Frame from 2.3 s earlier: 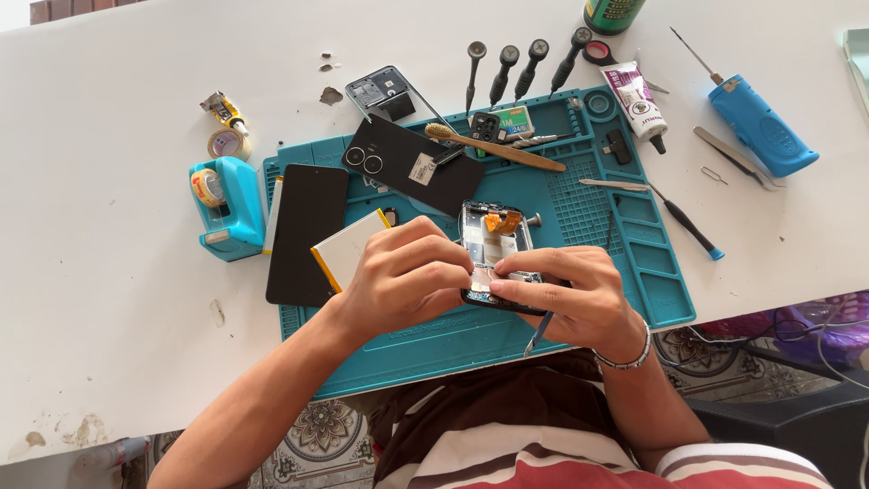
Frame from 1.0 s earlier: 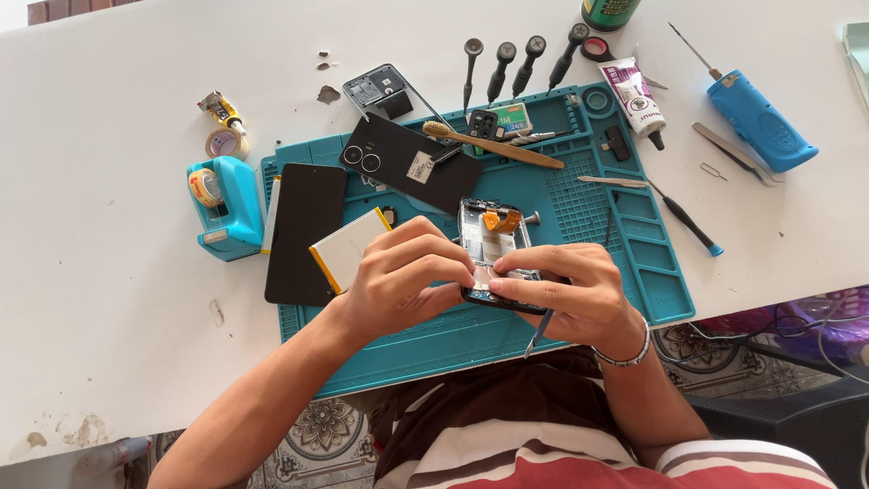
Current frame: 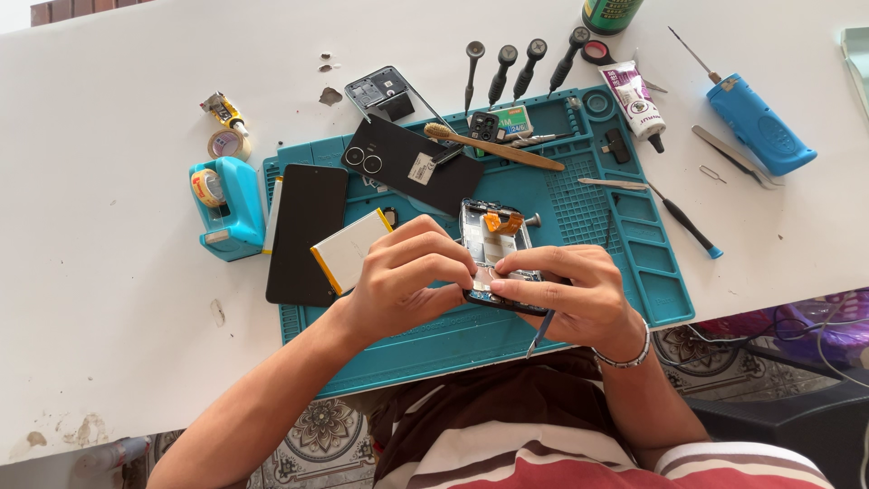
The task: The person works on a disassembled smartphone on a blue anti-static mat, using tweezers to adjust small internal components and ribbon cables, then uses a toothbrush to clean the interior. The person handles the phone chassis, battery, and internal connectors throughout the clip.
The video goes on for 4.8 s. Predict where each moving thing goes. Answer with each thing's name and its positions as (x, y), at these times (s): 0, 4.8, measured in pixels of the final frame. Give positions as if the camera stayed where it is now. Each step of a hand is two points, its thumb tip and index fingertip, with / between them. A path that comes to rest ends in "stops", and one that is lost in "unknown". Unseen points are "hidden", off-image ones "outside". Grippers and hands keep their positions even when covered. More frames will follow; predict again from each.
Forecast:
open smartphone chassis with orange ribbon cable: (497, 255) (474, 323)
left hand: (480, 301)/(468, 285) (449, 345)/(439, 342)
right hand: (497, 302)/(494, 287) outside

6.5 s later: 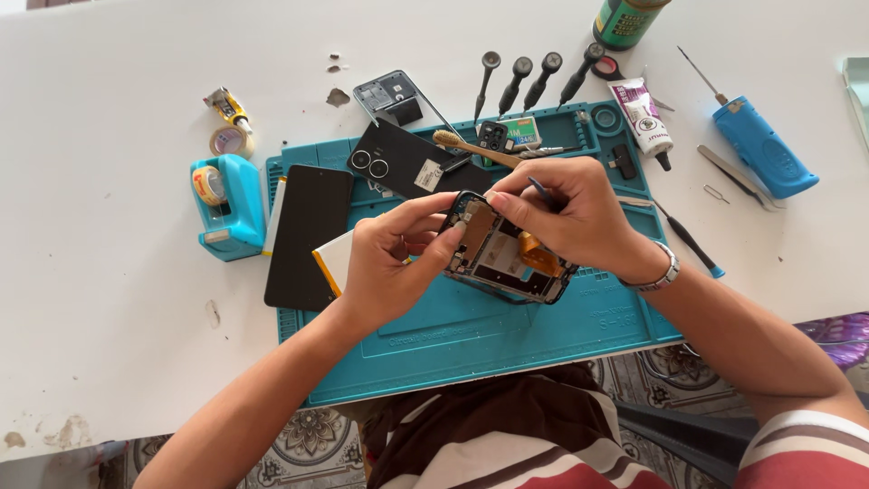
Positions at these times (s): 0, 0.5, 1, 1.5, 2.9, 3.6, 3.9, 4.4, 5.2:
open smartphone chassis with orange ribbon cable: (506, 253) (512, 263) (511, 268) (508, 271) (516, 266) (523, 268) (529, 266) (534, 265) (542, 273)
blue pry tool with metal tip: (542, 192) (541, 201) (535, 214) (517, 230) (529, 225) (529, 217) (530, 217) (532, 219) (531, 236)
left hand: (456, 235)/(460, 195) (465, 244)/(469, 211) (463, 244)/(466, 220) (459, 236)/(459, 202) (466, 232)/(465, 199) (474, 235)/(477, 211) (477, 232)/(480, 212) (485, 231)/(487, 216) (487, 230)/(481, 224)
right hand: (498, 204)/(492, 202) (497, 218)/(500, 222) (499, 222)/(495, 218) (515, 243)/(485, 221) (517, 239)/(500, 213) (505, 230)/(506, 231) (508, 229)/(508, 228) (515, 232)/(511, 222) (524, 253)/(518, 230)

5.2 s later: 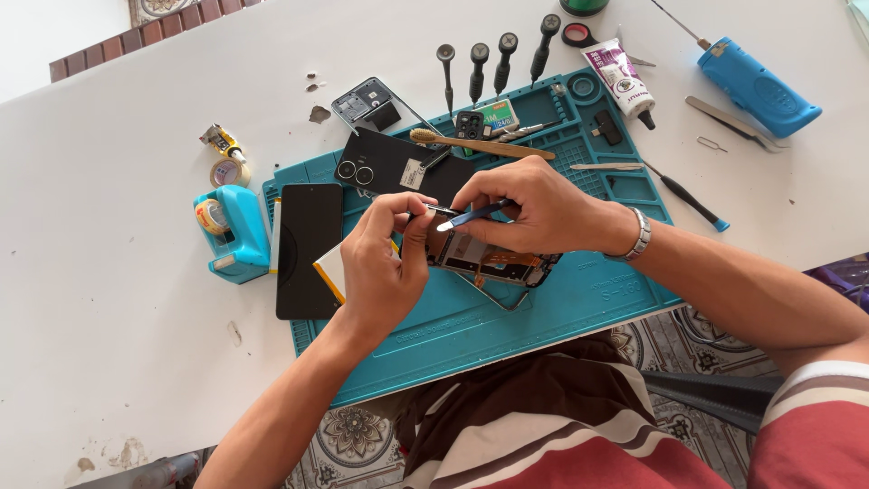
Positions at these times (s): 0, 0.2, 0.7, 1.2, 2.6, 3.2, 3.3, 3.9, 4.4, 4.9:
open smartphone chassis with orange ribbon cable: (487, 247) (486, 248) (482, 249) (505, 261) (512, 274) (514, 274) (515, 273) (519, 274) (521, 272) (513, 277)
blue pry tool with metal tip: (474, 215) (472, 217) (471, 225) (496, 210) (492, 225) (491, 225) (493, 224) (493, 225) (495, 224) (490, 230)
left hand: (428, 215)/(421, 211) (426, 216)/(419, 212) (421, 214)/(415, 208) (425, 231)/(429, 206) (429, 238)/(430, 235) (431, 239)/(431, 233) (433, 240)/(434, 235) (436, 242)/(436, 238) (433, 242)/(436, 236) (431, 242)/(428, 241)
right hand: (469, 232)/(462, 211) (469, 233)/(461, 213) (478, 224)/(441, 213) (477, 230)/(454, 219) (493, 241)/(448, 239) (479, 247)/(447, 241) (480, 247)/(448, 241) (485, 246)/(450, 242) (478, 244)/(455, 228) (486, 247)/(448, 245)

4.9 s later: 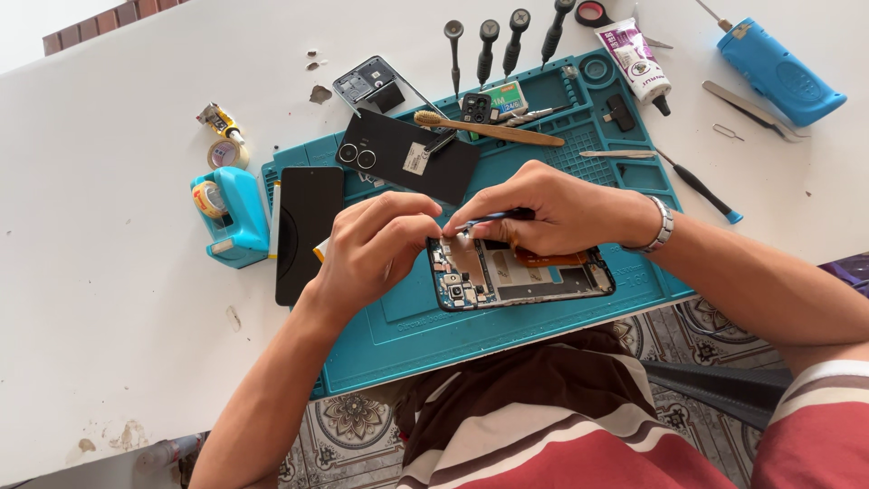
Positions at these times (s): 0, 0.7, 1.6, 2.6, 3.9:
open smartphone chassis with orange ribbon cable: (519, 268) (523, 278) (479, 231) (500, 282) (520, 280)
blue pry tool with metal tip: (496, 217) (496, 225) (483, 178) (477, 229) (495, 239)
left hand: (433, 228)/(429, 228) (438, 240)/(438, 241) (448, 238)/(418, 171) (427, 260)/(407, 244) (451, 262)/(423, 241)
right hand: (490, 235)/(451, 232) (484, 246)/(451, 238) (466, 190)/(442, 171) (464, 250)/(431, 244) (474, 264)/(441, 244)

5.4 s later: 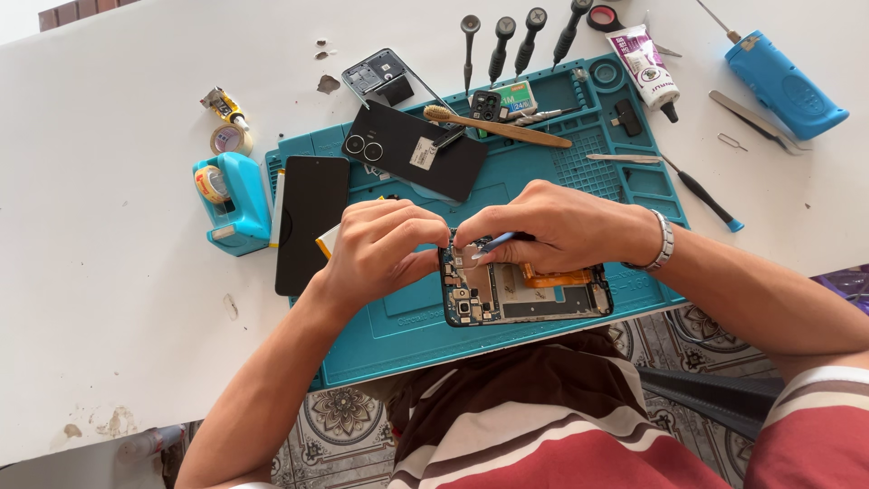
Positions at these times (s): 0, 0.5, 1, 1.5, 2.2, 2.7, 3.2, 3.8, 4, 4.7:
left hand: (462, 259)/(439, 237) (459, 247)/(450, 237) (458, 240)/(442, 236) (455, 241)/(443, 233) (453, 237)/(444, 236) (458, 244)/(442, 239) stops
right hand: (486, 261)/(454, 239) (485, 255)/(469, 225) (481, 251)/(464, 223) (481, 253)/(462, 227) (478, 253)/(457, 237) (483, 255)/(459, 243) (479, 253)/(465, 225) (481, 255)/(471, 227) (482, 255)/(472, 233) (482, 258)/(462, 247)

